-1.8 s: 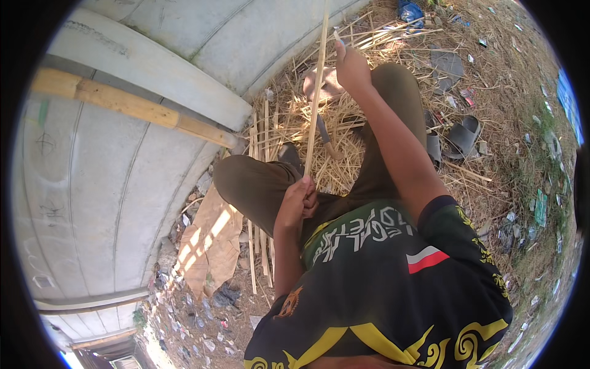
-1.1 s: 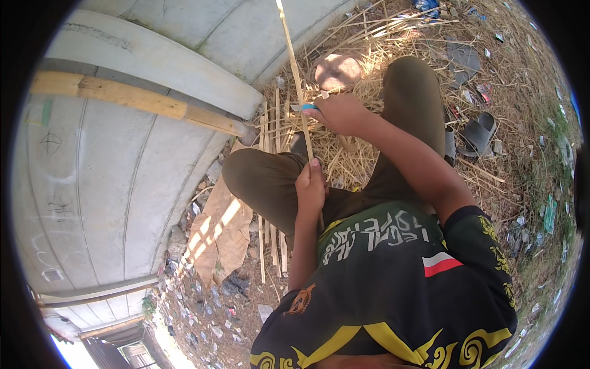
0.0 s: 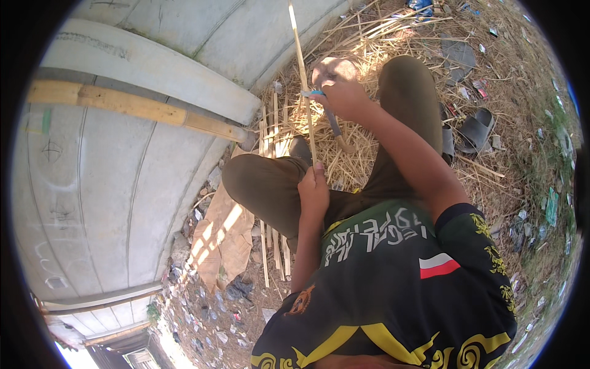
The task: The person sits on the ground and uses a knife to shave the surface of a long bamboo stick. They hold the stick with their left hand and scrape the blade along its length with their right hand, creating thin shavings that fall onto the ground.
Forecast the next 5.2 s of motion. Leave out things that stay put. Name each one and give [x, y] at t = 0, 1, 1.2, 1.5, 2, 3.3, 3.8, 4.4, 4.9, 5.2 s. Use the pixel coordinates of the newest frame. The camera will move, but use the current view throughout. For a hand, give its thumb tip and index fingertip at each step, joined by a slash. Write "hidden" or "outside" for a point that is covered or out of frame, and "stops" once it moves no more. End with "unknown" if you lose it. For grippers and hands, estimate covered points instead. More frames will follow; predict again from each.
long thin bamboo strip: [305, 92] [302, 94] [299, 95] [296, 97] [303, 95] [304, 110] [291, 108] [293, 111] [283, 116] [285, 119]
blue utility knife: [317, 93] [313, 93] [310, 92] [308, 94] [310, 82] [312, 93] [314, 114] [319, 81] [300, 115] [296, 128]
left hand: [319, 164]/[324, 174] [318, 164]/[322, 176] [317, 166]/[320, 176] [316, 172]/[317, 184] [314, 192]/[317, 203] [309, 208]/[311, 218] [303, 204]/[309, 215] [303, 208]/[309, 221] [310, 209]/[311, 214] [306, 210]/[309, 212]
right hand: [314, 98]/[334, 96] [311, 99]/[325, 92] [309, 100]/[322, 91] [308, 99]/[322, 92] [310, 88]/[324, 83] [318, 88]/[330, 98] [315, 104]/[329, 114] [307, 89]/[321, 88] [301, 122]/[315, 116] [298, 136]/[311, 127]

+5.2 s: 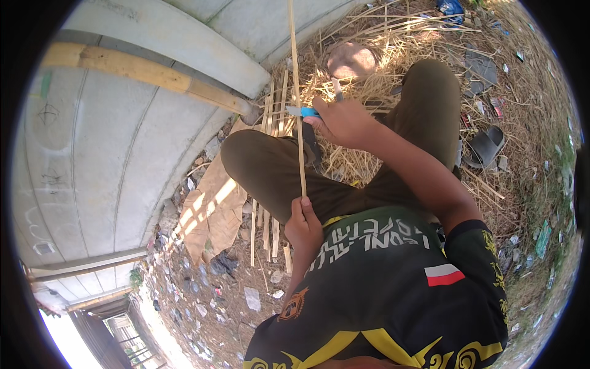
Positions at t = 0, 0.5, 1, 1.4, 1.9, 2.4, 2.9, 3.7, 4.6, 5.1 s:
long thin bamboo strip: [298, 100] [303, 103] [267, 111] [293, 110] [288, 113] [292, 109] [294, 102] [289, 110] [294, 112] [283, 113]
blue utility knife: [308, 112] [312, 104] [342, 50] [305, 114] [300, 117] [303, 97] [309, 95] [301, 120] [303, 99] [296, 119]
left hand: [306, 199]/[308, 201] [306, 195]/[308, 198] [297, 210]/[306, 216] [303, 209]/[310, 216] [302, 207]/[307, 214] [304, 206]/[309, 214] [304, 206]/[310, 216] [296, 206]/[307, 217] stops
right hand: [310, 121]/[324, 113] [311, 113]/[325, 104] [338, 59]/[350, 64] [306, 121]/[318, 115] [302, 125]/[314, 115] [304, 107]/[316, 97] [308, 95]/[318, 103] [302, 128]/[314, 118] [303, 109]/[316, 106] [298, 127]/[309, 116]

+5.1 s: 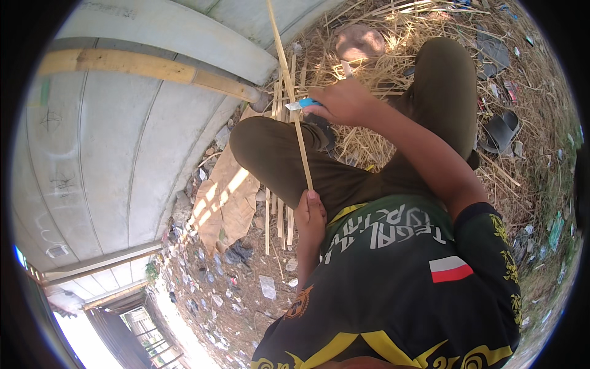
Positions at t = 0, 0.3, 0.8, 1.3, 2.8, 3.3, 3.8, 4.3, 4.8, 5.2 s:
long thin bamboo strip: [292, 97] [291, 94] [313, 96] [294, 93] [285, 90] [285, 91] [274, 94] [284, 77] [279, 64] [276, 75]
blue utility knife: [307, 103] [306, 99] [338, 50] [308, 101] [301, 91] [301, 95] [340, 70] [363, 112] [367, 92] [340, 29]
machete with wooden handle: [347, 71] [347, 71] [347, 71] [347, 71] [347, 71] [347, 71] [347, 71] [355, 84] [350, 72] [264, 10]
right hand: [310, 111]/[320, 100] [308, 106]/[317, 95] [333, 55]/[346, 68] [310, 109]/[321, 99] [303, 101]/[315, 85] [303, 105]/[319, 107] [332, 77]/[338, 88] [360, 118]/[369, 121] [354, 89]/[358, 96] [333, 43]/[343, 42]

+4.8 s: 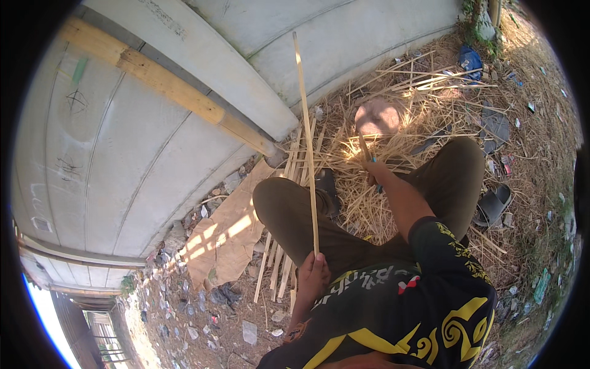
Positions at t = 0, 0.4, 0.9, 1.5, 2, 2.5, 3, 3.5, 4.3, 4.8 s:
long thin bamboo strip: [308, 137] [305, 148] [305, 145] [305, 147] [316, 149] [326, 147] [320, 143] [324, 144] [347, 150] [346, 152]
blue utility knife: [375, 168] [366, 114] [355, 171] [357, 173] [355, 198] [373, 131] [379, 126] [362, 186] [380, 139] [369, 164]
machete with wooden handle: [366, 152] [317, 130] [335, 202] [345, 213] [358, 246] [374, 152] [364, 140] [346, 241] [374, 152] [373, 186]
left hand: [319, 253]/[324, 263] [319, 249]/[323, 261] [318, 250]/[322, 263] [315, 253]/[319, 266] [319, 254]/[323, 267] [321, 252]/[325, 264] [322, 251]/[327, 263] [330, 253]/[332, 257] stops
right hand: [364, 163]/[366, 170] [358, 127]/[366, 126] [360, 178]/[365, 168] [364, 176]/[367, 167] [360, 189]/[361, 181] [372, 145]/[379, 135] [375, 138]/[384, 129] [369, 185]/[370, 177] [384, 147]/[388, 140] [377, 171]/[380, 163]

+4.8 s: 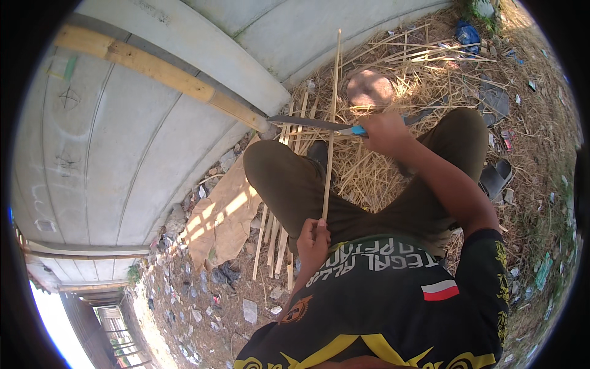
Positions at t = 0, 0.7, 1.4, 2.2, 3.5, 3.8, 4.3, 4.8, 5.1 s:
long thin bamboo strip: [334, 118] [319, 116] [332, 116] [333, 123] [339, 116] [343, 116] [313, 121] [314, 123] [321, 122]
blue utility knife: [359, 130] [363, 116] [359, 130] [371, 117] [373, 112] [387, 102] [378, 121] [366, 165] [365, 124]
machete with wooden handle: [321, 124] [315, 105] [313, 133] [332, 106] [339, 96] [365, 78] [367, 116] [358, 145] [353, 161]
right hand: [367, 137]/[370, 129] [364, 122]/[369, 114] [367, 126]/[371, 121] [370, 134]/[375, 131] [367, 134]/[375, 133] [368, 113]/[376, 118] [368, 129]/[378, 143] [370, 177]/[378, 168] [355, 139]/[363, 141]

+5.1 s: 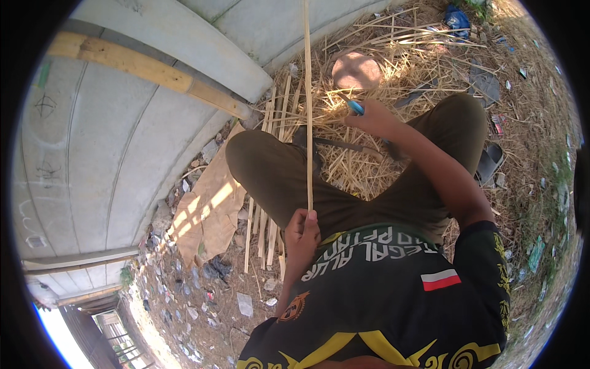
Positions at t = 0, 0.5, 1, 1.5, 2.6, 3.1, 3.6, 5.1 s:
long thin bamboo strip: [309, 107] [319, 94] [309, 74] [303, 68] [321, 72] [358, 76] [387, 96] [317, 106]
blue utility knife: [356, 108] [349, 76] [342, 78] [326, 48] [336, 37] [376, 4] [421, 2] [348, 55]
left hand: [310, 212]/[315, 221] [317, 174]/[323, 176] [306, 59]/[312, 56] [302, 68]/[313, 68] [322, 73]/[332, 75] [356, 88]/[364, 91] [378, 119]/[384, 124] [320, 96]/[327, 97]
right hand: [346, 123]/[354, 125] [323, 85]/[325, 91] [326, 87]/[331, 86] [325, 48]/[327, 46] [336, 28]/[341, 29] [371, 7]/[376, 6] [419, 2]/[420, 10] [352, 57]/[357, 57]

